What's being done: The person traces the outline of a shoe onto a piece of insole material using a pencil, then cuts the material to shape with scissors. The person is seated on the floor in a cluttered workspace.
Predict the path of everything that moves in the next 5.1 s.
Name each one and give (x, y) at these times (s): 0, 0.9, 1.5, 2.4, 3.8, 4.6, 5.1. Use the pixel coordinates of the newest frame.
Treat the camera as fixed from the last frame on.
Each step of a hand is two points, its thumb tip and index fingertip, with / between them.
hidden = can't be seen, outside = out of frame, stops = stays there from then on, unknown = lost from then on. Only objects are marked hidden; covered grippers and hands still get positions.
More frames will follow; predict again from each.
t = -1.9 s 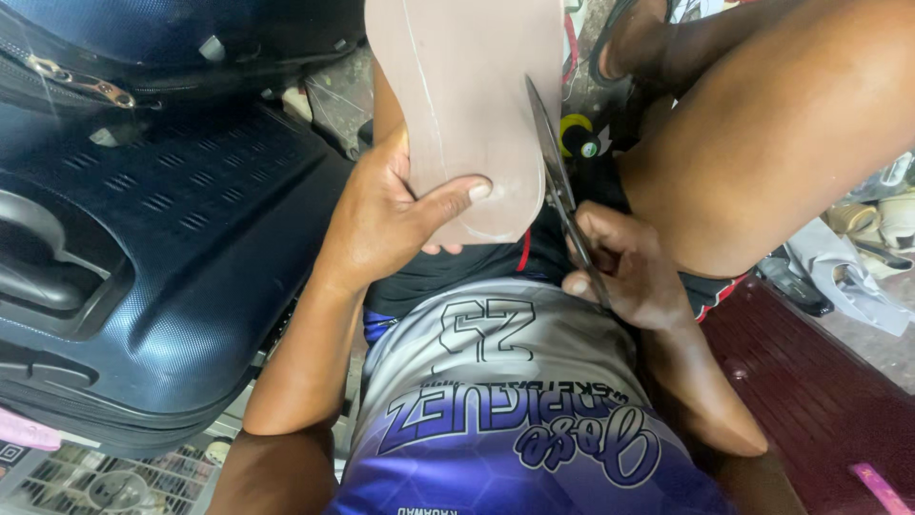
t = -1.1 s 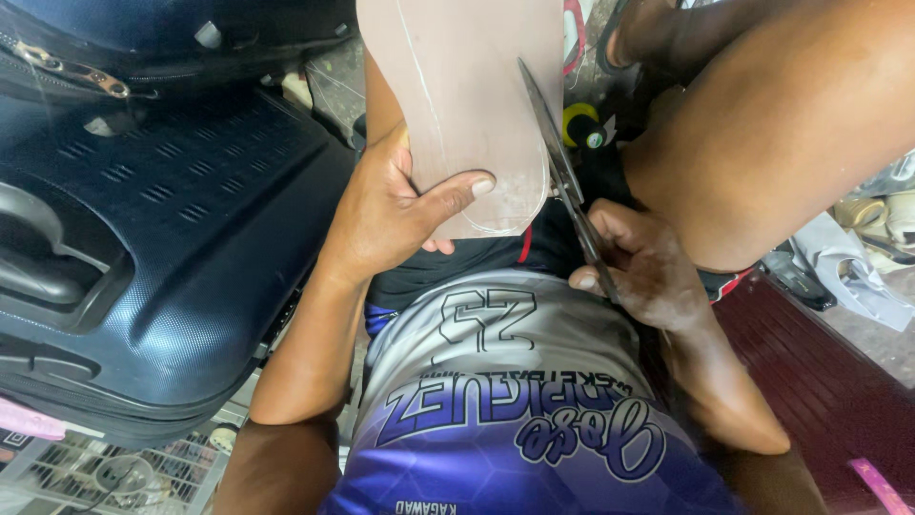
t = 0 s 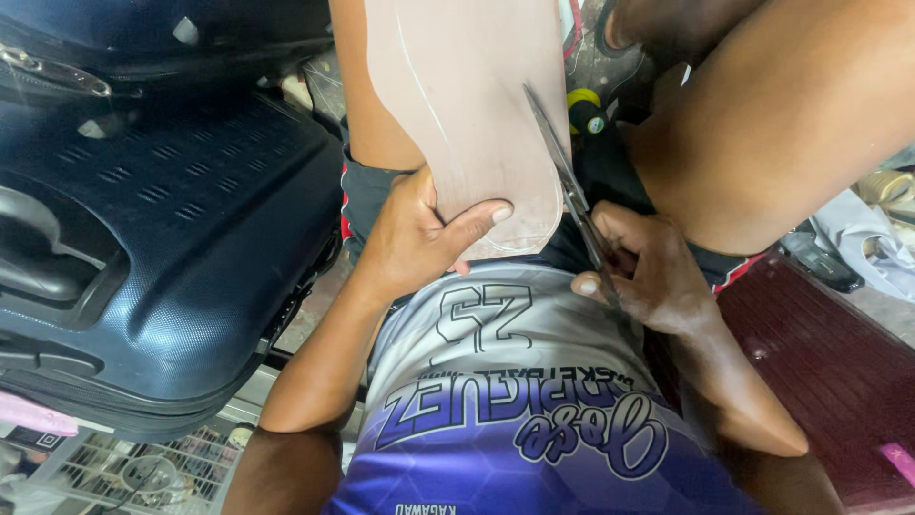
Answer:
beige insole material sheet: (472, 107) (474, 65) (473, 80) (471, 79) (483, 61) (487, 30) (482, 10)
large metal scissors: (572, 193) (582, 178) (575, 167) (570, 157) (572, 130) (582, 95) (579, 103)
left hand: (503, 209)/(494, 183) (499, 150)/(500, 133) (501, 155)/(498, 144) (500, 150)/(500, 141) (507, 97)/(510, 91) (508, 106)/(512, 97) (509, 111)/(519, 103)
right hand: (573, 284)/(622, 261) (587, 274)/(608, 256) (577, 269)/(620, 241) (567, 255)/(596, 241) (559, 236)/(576, 225) (594, 212)/(555, 188) (581, 225)/(549, 197)

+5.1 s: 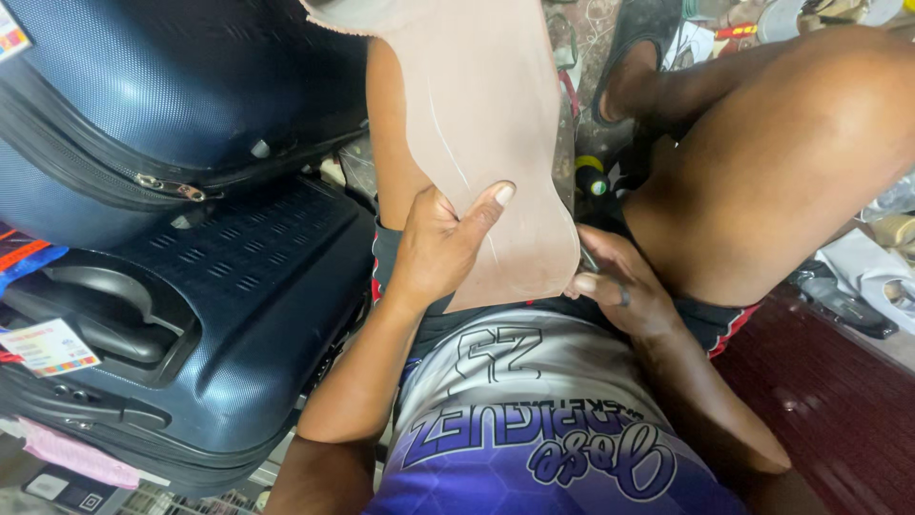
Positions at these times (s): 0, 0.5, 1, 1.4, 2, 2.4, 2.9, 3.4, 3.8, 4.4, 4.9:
beige insole material sheet: (479, 122) (489, 146) (487, 145) (486, 142) (485, 146) (490, 145) (507, 139) (447, 115) (468, 149) (504, 148) (505, 160)
large metal scissors: (566, 179) (563, 176) (564, 175) (564, 176) (564, 171) (565, 171) (573, 172) (531, 148) (568, 250) (583, 209) (585, 206)
left hand: (505, 194)/(514, 185) (509, 195)/(510, 191) (510, 191)/(513, 190) (511, 189)/(515, 187) (514, 194)/(520, 189) (515, 197)/(524, 190) (500, 165)/(511, 156) (427, 157)/(428, 135) (506, 251)/(507, 261) (531, 227)/(538, 203) (536, 230)/(540, 209)
right hand: (575, 280)/(549, 255) (560, 273)/(551, 253) (562, 276)/(544, 247) (576, 266)/(553, 249) (554, 266)/(546, 237) (560, 274)/(560, 259) (570, 264)/(569, 257) (567, 274)/(561, 256) (573, 335)/(583, 335) (595, 296)/(582, 297) (591, 287)/(569, 269)

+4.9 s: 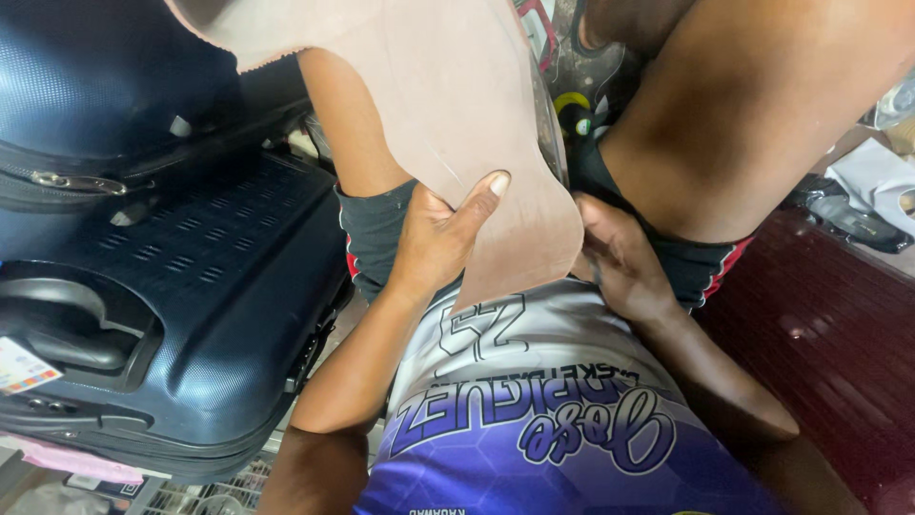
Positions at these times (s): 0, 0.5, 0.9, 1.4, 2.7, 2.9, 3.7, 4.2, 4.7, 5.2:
beige insole material sheet: (457, 107) (464, 116) (464, 111) (466, 98) (473, 89) (470, 87) (459, 86) (451, 82) (453, 83) (453, 89)
large metal scissors: (553, 150) (555, 151) (554, 142) (554, 136) (559, 123) (553, 115) (548, 111) (539, 94) (541, 99) (543, 78)
left hand: (501, 185)/(505, 160) (500, 183)/(502, 145) (502, 178)/(511, 147) (471, 145)/(498, 139) (489, 137)/(506, 122) (488, 136)/(508, 128) (483, 140)/(501, 127) (474, 142)/(495, 124) (471, 146)/(489, 120) (469, 154)/(490, 127)
right hand: (566, 242)/(543, 224) (564, 253)/(559, 226) (565, 239)/(550, 218) (547, 237)/(561, 226) (572, 200)/(562, 199) (556, 205)/(560, 203) (554, 195)/(561, 197) (549, 184)/(555, 174) (537, 188)/(553, 181) (548, 187)/(563, 162)

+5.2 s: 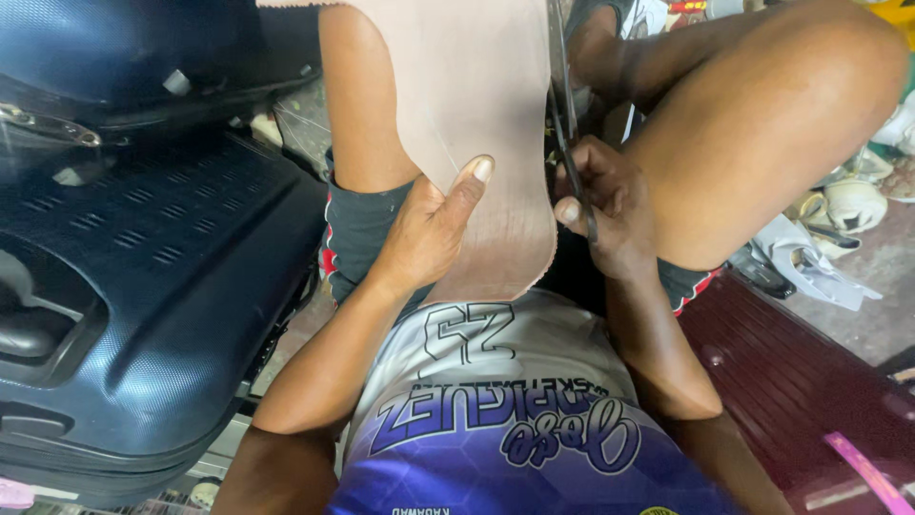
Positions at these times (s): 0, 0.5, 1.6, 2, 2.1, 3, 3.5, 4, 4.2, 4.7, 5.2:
beige insole material sheet: (475, 103) (474, 105) (466, 96) (470, 97) (464, 98) (465, 98) (461, 98) (443, 110) (446, 132) (455, 170) (457, 177)
large metal scissors: (563, 107) (564, 115) (554, 89) (558, 83) (553, 81) (556, 70) (560, 72) (543, 77) (540, 108) (541, 173) (539, 169)
left hand: (484, 168)/(500, 145) (479, 164)/(499, 141) (479, 170)/(496, 147) (480, 170)/(497, 149) (480, 170)/(497, 148) (477, 175)/(497, 147) (468, 171)/(482, 140) (434, 165)/(455, 172) (436, 207)/(455, 199) (456, 251)/(464, 247) (455, 246)/(464, 237)
right hand: (560, 209)/(565, 188) (557, 212)/(575, 198) (556, 193)/(572, 182) (555, 189)/(571, 176) (554, 179)/(571, 171) (557, 166)/(590, 166) (565, 181)/(592, 170) (549, 181)/(573, 182) (549, 222)/(564, 217) (541, 273)/(558, 260) (543, 264)/(562, 251)

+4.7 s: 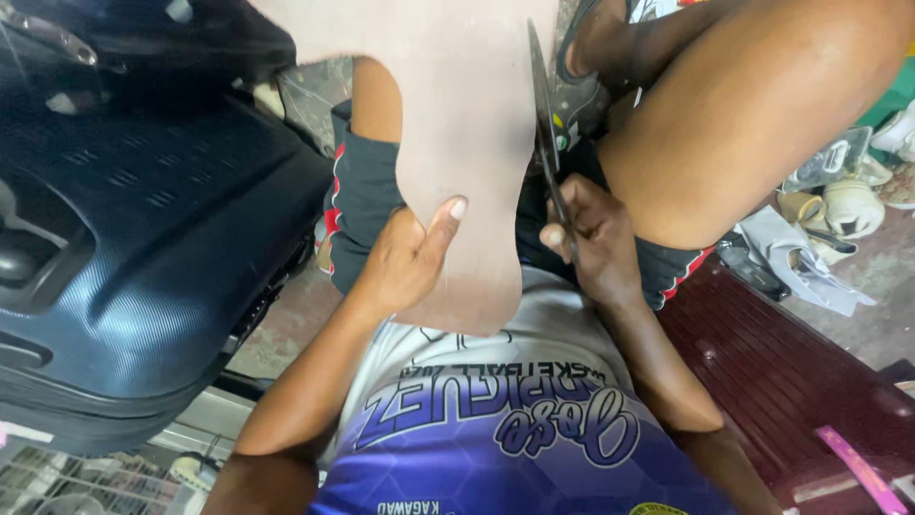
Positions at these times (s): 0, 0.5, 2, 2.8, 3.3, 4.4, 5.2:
beige insole material sheet: (460, 129) (462, 135) (442, 110) (458, 96) (461, 103) (458, 109) (458, 111)
large metal scissors: (546, 136) (544, 131) (541, 112) (542, 91) (543, 95) (543, 87) (542, 73)
left hand: (457, 210)/(464, 212) (457, 203)/(465, 200) (419, 187)/(422, 134) (448, 83)/(440, 69) (450, 86)/(439, 76) (449, 91)/(437, 86) (448, 94)/(437, 84)
right hand: (542, 235)/(559, 230) (545, 225)/(563, 219) (541, 217)/(568, 204) (540, 191)/(551, 183) (540, 197)/(556, 197) (532, 191)/(561, 186) (536, 171)/(566, 169)

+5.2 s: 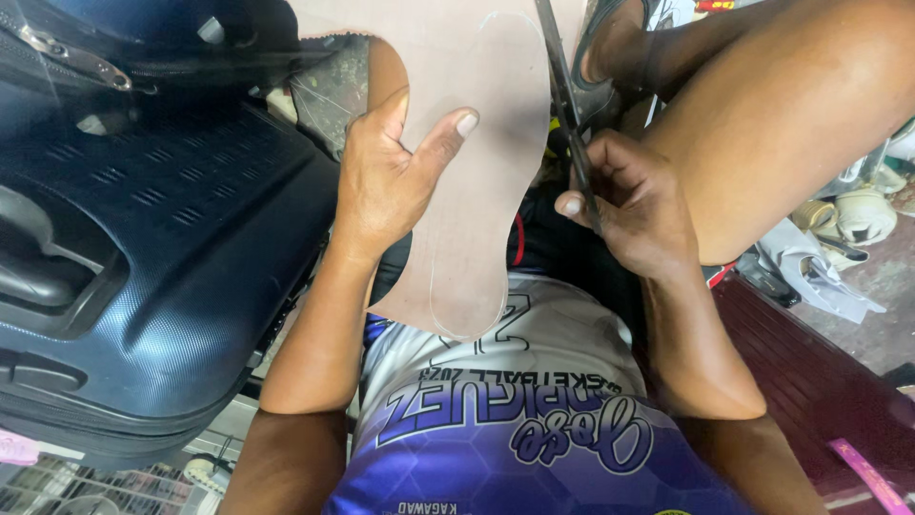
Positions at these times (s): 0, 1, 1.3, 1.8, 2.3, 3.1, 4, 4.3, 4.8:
beige insole material sheet: (479, 136) (477, 141) (485, 136) (514, 113) (527, 105) (519, 98) (521, 130) (526, 136) (527, 150)
large metal scissors: (563, 97) (569, 83) (579, 85) (612, 150) (605, 128) (604, 124) (635, 281) (576, 278) (561, 261)
left hand: (470, 120)/(458, 108) (470, 123)/(459, 110) (475, 120)/(467, 101) (488, 98)/(477, 61) (496, 71)/(496, 37) (501, 264)/(495, 248) (519, 242)/(521, 226) (521, 235)/(517, 233) (520, 236)/(513, 249)
right hand: (555, 195)/(585, 192) (578, 176)/(613, 174) (586, 181)/(603, 169) (658, 248)/(592, 214) (561, 231)/(574, 219) (576, 223)/(576, 212) (669, 375)/(653, 354) (608, 348)/(602, 340) (595, 345)/(607, 322)

